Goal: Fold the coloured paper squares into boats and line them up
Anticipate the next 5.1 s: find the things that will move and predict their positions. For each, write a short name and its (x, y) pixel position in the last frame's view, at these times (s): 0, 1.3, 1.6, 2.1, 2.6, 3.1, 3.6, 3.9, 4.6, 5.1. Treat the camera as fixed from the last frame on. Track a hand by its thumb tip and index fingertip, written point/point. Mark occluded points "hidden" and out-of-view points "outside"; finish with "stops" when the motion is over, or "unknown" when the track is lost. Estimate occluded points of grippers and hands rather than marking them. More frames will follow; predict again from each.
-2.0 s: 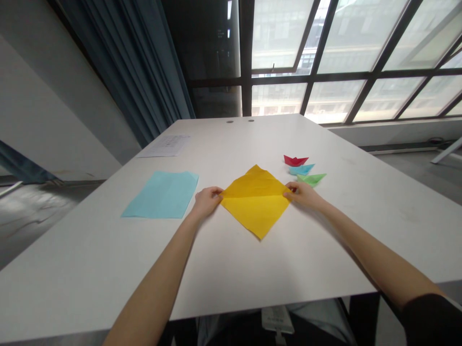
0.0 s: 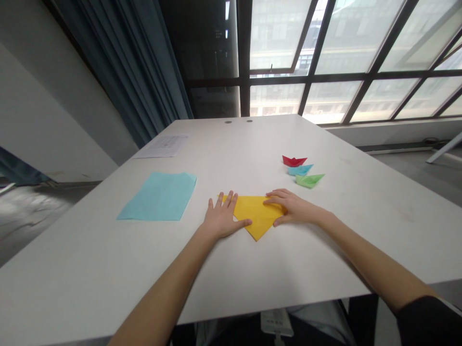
yellow paper square: (257, 213) (264, 203) (261, 206) (255, 209) (255, 206) (256, 204) (256, 213) stops
right hand: (275, 226)/(265, 204) (286, 186)/(284, 178) (282, 195)/(273, 193) (279, 200)/(273, 196) (280, 200)/(277, 187) (285, 195)/(282, 194) (290, 196)/(278, 199) (273, 202)/(266, 200) (264, 220)/(260, 200) (275, 224)/(265, 201)

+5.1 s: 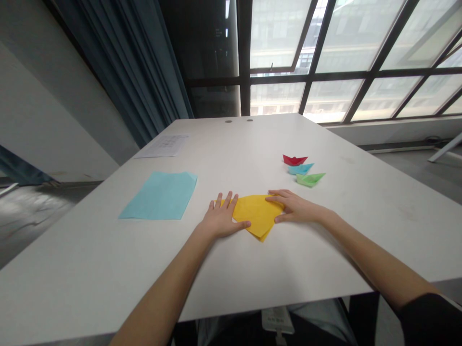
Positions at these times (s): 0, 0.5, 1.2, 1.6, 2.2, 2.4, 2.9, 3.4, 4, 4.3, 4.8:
yellow paper square: (258, 213) (255, 210) (256, 215) (255, 213) (255, 208) (257, 204) (261, 202) (260, 201) stops
right hand: (276, 223)/(266, 199) (272, 216)/(266, 218) (271, 227)/(266, 220) (265, 238)/(259, 231) (259, 231)/(255, 230) (263, 215)/(259, 216) (265, 202)/(263, 202) (265, 201)/(263, 202) (267, 211)/(263, 211) (263, 216)/(255, 203) (271, 204)/(268, 190)

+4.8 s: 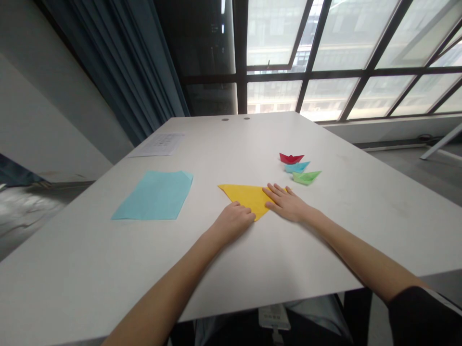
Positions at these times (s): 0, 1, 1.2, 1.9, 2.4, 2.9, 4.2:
yellow paper square: (253, 198) (253, 204) (253, 204) (253, 207) (259, 197) (261, 190) (253, 195)
right hand: (266, 204)/(264, 189) (267, 210)/(262, 191) (268, 217)/(262, 191) (272, 210)/(267, 206) (281, 179)/(279, 183) (285, 175)/(278, 177) (273, 190)/(269, 182)

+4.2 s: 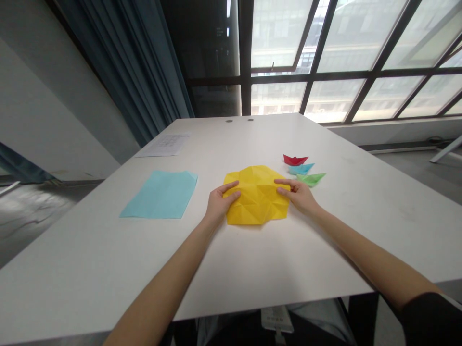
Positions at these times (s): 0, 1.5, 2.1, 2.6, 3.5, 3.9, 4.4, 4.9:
yellow paper square: (257, 195) (262, 216) (258, 212) (261, 213) (260, 212) (260, 214) (261, 214) (257, 198)
left hand: (241, 192)/(238, 182) (250, 200)/(249, 202) (247, 197)/(247, 197) (256, 205)/(256, 199) (252, 198)/(254, 197) (252, 197)/(252, 197) (255, 201)/(255, 199) (248, 193)/(246, 192)
right hand: (277, 191)/(273, 182) (280, 193)/(274, 196) (282, 220)/(265, 197) (269, 203)/(267, 200) (270, 203)/(266, 202) (268, 203)/(265, 204) (268, 203)/(267, 204) (271, 192)/(272, 181)

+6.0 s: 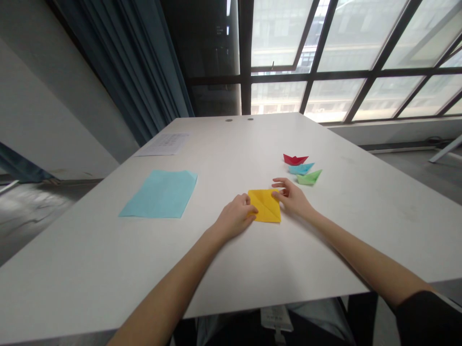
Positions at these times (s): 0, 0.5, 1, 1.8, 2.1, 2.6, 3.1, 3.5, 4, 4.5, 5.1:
yellow paper square: (264, 206) (256, 205) (254, 203) (256, 201) (257, 201) (258, 202) (258, 201) (257, 201) (256, 199) (254, 186) (271, 181)
left hand: (254, 215)/(257, 213) (258, 213)/(258, 205) (261, 215)/(250, 194) (245, 205)/(243, 194) (243, 205)/(244, 191) (245, 207)/(249, 208) (255, 210)/(252, 208) (243, 202)/(238, 203) (247, 201)/(244, 197) (246, 197)/(240, 187) (243, 196)/(238, 186)
right hand: (274, 193)/(273, 181) (267, 205)/(262, 205) (264, 207)/(260, 201) (270, 202)/(267, 193) (271, 202)/(269, 197) (273, 204)/(266, 204) (264, 210)/(260, 203) (265, 210)/(262, 202) (266, 208)/(261, 202) (267, 195)/(276, 177) (282, 187)/(277, 182)

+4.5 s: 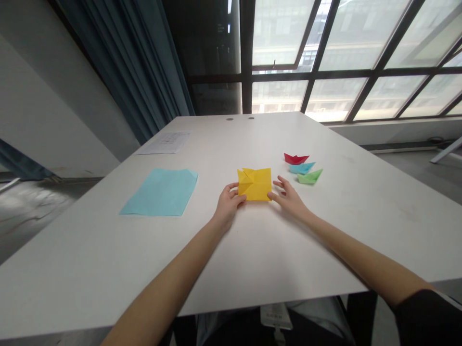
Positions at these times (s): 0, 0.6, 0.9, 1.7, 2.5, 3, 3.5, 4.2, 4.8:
yellow paper square: (255, 185) (272, 180) (260, 195) (267, 187) (258, 197) (258, 198) (260, 198) (256, 194) (257, 189)
left hand: (247, 196)/(240, 185) (243, 195)/(239, 185) (242, 197)/(247, 194) (244, 193)/(245, 195) (242, 197)/(242, 193) (244, 199)/(245, 195) (246, 206)/(254, 207) (245, 196)/(241, 198) (252, 198)/(245, 195)
right hand: (268, 194)/(276, 176) (282, 186)/(278, 181) (264, 208)/(259, 206) (276, 191)/(269, 184) (268, 200)/(265, 201) (265, 210)/(262, 210) (265, 209)/(260, 203) (266, 217)/(257, 214) (269, 201)/(269, 197)

